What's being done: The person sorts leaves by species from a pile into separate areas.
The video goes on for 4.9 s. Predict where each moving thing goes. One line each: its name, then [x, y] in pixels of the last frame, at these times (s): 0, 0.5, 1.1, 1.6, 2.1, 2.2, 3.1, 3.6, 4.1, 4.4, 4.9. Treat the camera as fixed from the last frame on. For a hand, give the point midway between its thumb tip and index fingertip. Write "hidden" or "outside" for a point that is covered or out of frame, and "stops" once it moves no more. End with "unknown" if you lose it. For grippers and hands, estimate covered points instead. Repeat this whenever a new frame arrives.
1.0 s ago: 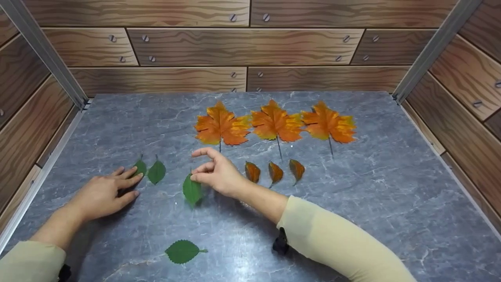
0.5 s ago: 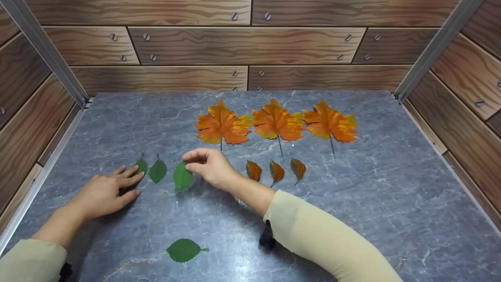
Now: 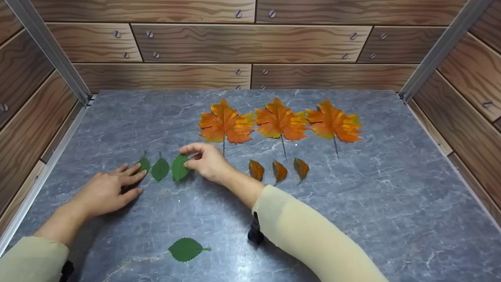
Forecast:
green oval leaf: [186, 249] [186, 249] [186, 249] [186, 249] [186, 249] [186, 249] [186, 249] [185, 253] [188, 260] [190, 262] [185, 249]
right hand: [192, 163] [191, 163] [191, 165] [192, 164] [191, 163] [189, 167] [202, 243] [204, 246] [209, 247] [211, 247] [208, 237]

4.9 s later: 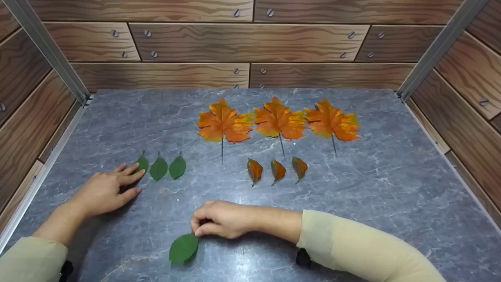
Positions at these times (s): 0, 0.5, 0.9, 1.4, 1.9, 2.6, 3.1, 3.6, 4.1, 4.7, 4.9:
green oval leaf: [184, 248] [190, 221] [190, 202] [194, 188] [201, 175] [196, 162] [200, 156] [202, 157] [198, 156] [195, 165] [195, 165]
right hand: [207, 236] [209, 213] [210, 195] [216, 181] [216, 164] [215, 155] [216, 152] [212, 149] [207, 153] [204, 160] [204, 160]

